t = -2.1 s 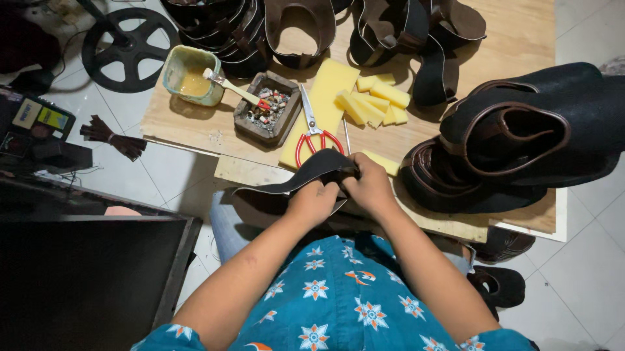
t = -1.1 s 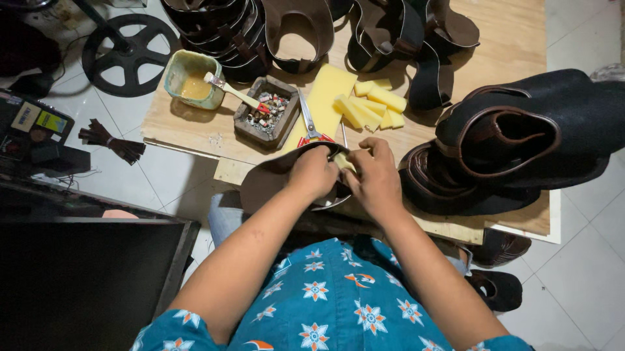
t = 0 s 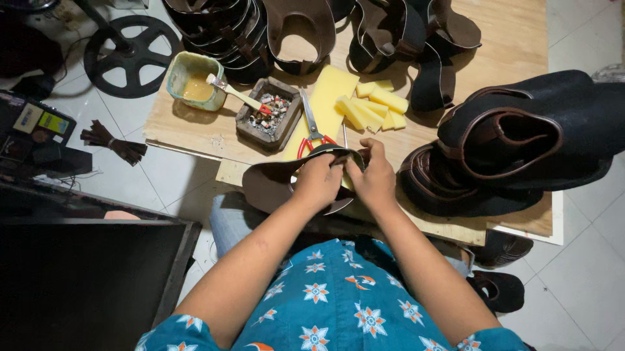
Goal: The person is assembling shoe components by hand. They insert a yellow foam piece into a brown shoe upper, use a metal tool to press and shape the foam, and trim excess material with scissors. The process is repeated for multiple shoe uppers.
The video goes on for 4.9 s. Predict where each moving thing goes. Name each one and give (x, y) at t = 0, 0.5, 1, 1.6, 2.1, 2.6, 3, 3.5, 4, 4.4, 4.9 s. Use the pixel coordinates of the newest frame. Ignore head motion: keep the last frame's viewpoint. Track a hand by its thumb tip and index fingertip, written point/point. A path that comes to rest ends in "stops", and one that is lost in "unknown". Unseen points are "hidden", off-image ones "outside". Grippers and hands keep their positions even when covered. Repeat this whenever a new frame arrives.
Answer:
brown and black shoe upper: (291, 179) (290, 179) (292, 181) (300, 175) (325, 161) (325, 166) (272, 158) (318, 216) (273, 209) (250, 205) (244, 221)
small yellow foam insert: (346, 168) (342, 166) (342, 174) hidden hidden hidden hidden hidden hidden hidden (313, 190)
left hand: (342, 165)/(340, 161) (332, 162)/(333, 155) (338, 180)/(328, 187) (322, 172)/(315, 181) unknown
right hand: (346, 157)/(361, 143) (339, 164)/(349, 153) (342, 182)/(347, 167) (321, 182)/(333, 167) (328, 179)/(331, 165) (325, 179)/(331, 162) (349, 169)/(354, 158) (341, 191)/(337, 175) (329, 197)/(329, 189) (329, 208)/(320, 204) (317, 214)/(317, 190)

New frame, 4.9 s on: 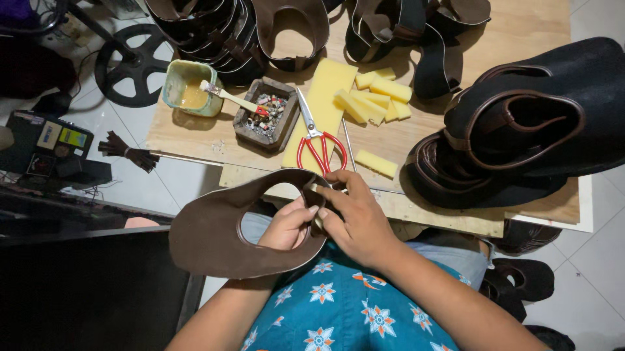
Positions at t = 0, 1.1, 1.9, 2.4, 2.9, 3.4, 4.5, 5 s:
brown and black shoe upper: (249, 226) (284, 244) (282, 208) (302, 260) (292, 257) (246, 249) (260, 251) (266, 256)
thin metal rod tool: (349, 144) (349, 144) (349, 144) (349, 144) (349, 144) (350, 146) (361, 183) (363, 174)
left hand: (316, 208)/(328, 190) (330, 221)/(336, 216) (332, 223)/(339, 220) (314, 200)/(313, 195) (298, 192)/(300, 195) (274, 189)/(285, 183) (285, 187)/(300, 182) (296, 192)/(311, 191)
right hand: (321, 215)/(320, 190) (333, 204)/(347, 204) (332, 209)/(331, 204) (331, 213)/(339, 205) (318, 223)/(325, 210) (351, 175)/(367, 153) (375, 201)/(379, 192) (366, 195)/(374, 185)

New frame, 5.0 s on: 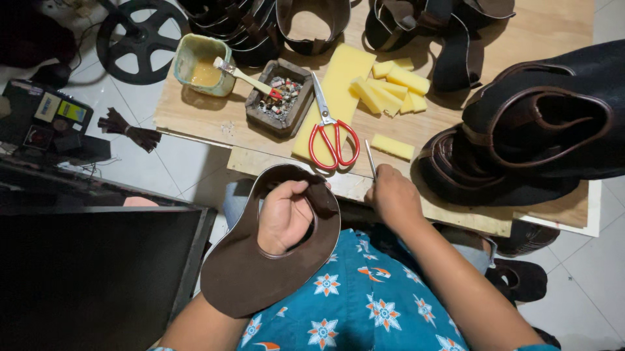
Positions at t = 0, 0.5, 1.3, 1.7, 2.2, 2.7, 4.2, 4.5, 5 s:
brown and black shoe upper: (270, 242) (269, 245) (266, 243) (269, 245) (275, 243) (297, 250) (313, 251) (334, 247) (302, 221)
thin metal rod tool: (372, 166) (414, 226) (394, 237) (398, 238) (427, 210) (359, 203) (361, 188) (377, 185) (385, 169)
left hand: (304, 179)/(319, 180) (305, 185)/(314, 181) (308, 183)/(319, 184) (314, 189)/(327, 189) (324, 178)/(336, 182) (325, 189)/(329, 207) (348, 218)/(352, 205) (337, 197)/(338, 197) (340, 206)/(344, 207)
right hand: (373, 187)/(381, 178) (383, 229)/(384, 219) (369, 238)/(366, 225) (366, 234)/(364, 222) (387, 209)/(380, 203) (341, 212)/(366, 213) (349, 205)/(349, 199) (355, 202)/(366, 201) (365, 178)/(365, 172)

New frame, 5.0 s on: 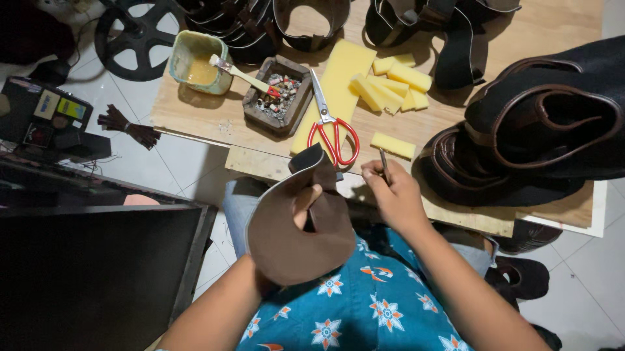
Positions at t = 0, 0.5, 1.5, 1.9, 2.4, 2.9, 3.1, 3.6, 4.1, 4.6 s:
brown and black shoe upper: (301, 222) (236, 224) (216, 216) (221, 211) (227, 208) (241, 213) (226, 201) (222, 205) (236, 201) (232, 205)
red-handled scissors: (326, 118) (328, 117) (358, 229) (356, 230) (356, 229) (354, 229) (356, 232) (357, 231) (351, 225) (369, 228)
thin metal rod tool: (386, 168) (387, 184) (391, 220) (386, 221) (384, 221) (382, 220) (385, 221) (385, 221) (375, 221) (393, 221)
left hand: (339, 207)/(344, 207) (296, 189)/(307, 182) (264, 187)/(280, 165) (275, 188)/(289, 169) (286, 200)/(292, 172) (285, 208)/(271, 173) (279, 185)/(286, 167) (286, 196)/(292, 177) (297, 181)/(305, 173) (285, 180)/(300, 167)
right hand: (365, 177)/(365, 170) (331, 143)/(345, 121) (386, 252)/(376, 235) (381, 259)/(372, 236) (377, 256)/(372, 237) (375, 245)/(370, 234) (377, 250)/(373, 239) (378, 251)/(376, 243) (367, 258)/(368, 229) (382, 254)/(382, 230)

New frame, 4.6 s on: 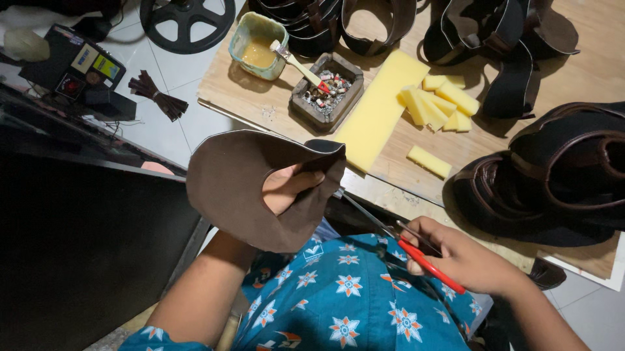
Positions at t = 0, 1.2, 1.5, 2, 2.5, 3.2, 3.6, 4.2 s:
brown and black shoe upper: (264, 189) (280, 217) (283, 218) (316, 222) (347, 253) (326, 256) (330, 258) (339, 261)
red-handled scissors: (395, 238) (388, 236) (387, 240) (390, 144) stops
thin metal rod tool: (416, 236) (420, 233) (418, 237) (390, 154) (364, 196) (363, 211) (367, 214) (380, 202)
left hand: (320, 175)/(336, 165) (319, 194)/(326, 189) (309, 174)/(320, 175) (327, 164)/(330, 162) (344, 198)/(344, 191) (343, 200)/(336, 194) (348, 206)/(345, 201) (354, 212)/(348, 210)
right hand: (401, 266)/(402, 242) (401, 260)/(402, 251) (402, 258)/(408, 253) (389, 171)/(402, 156) (356, 204)/(363, 192) (358, 223)/(366, 214) (364, 221)/(362, 207) (366, 212)/(370, 208)

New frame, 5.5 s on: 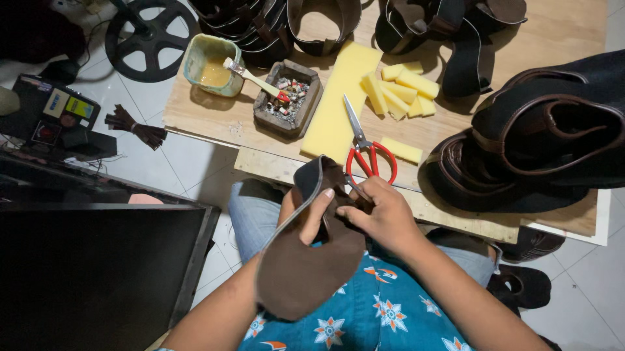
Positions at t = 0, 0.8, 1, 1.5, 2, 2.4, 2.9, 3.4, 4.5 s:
brown and black shoe upper: (311, 242) (309, 191) (317, 181) (313, 180) (322, 192) stops
thin metal rod tool: (358, 190) (387, 175) (389, 170) (389, 173) (389, 155) (395, 148) (405, 184) (402, 192) (411, 191)
left hand: (332, 204)/(333, 188) (292, 172)/(288, 162) (220, 157)/(220, 146) (366, 171)/(363, 174) (363, 168)/(362, 170) (357, 166)/(358, 173) (354, 173)/(354, 180) stops
right hand: (343, 212)/(356, 201) (372, 182)/(377, 179) (377, 178)/(385, 173) (370, 183)/(373, 178) (379, 164)/(383, 162) (378, 162)/(388, 157) (397, 178)/(393, 177) (387, 185)/(384, 183) (400, 186)/(394, 185)

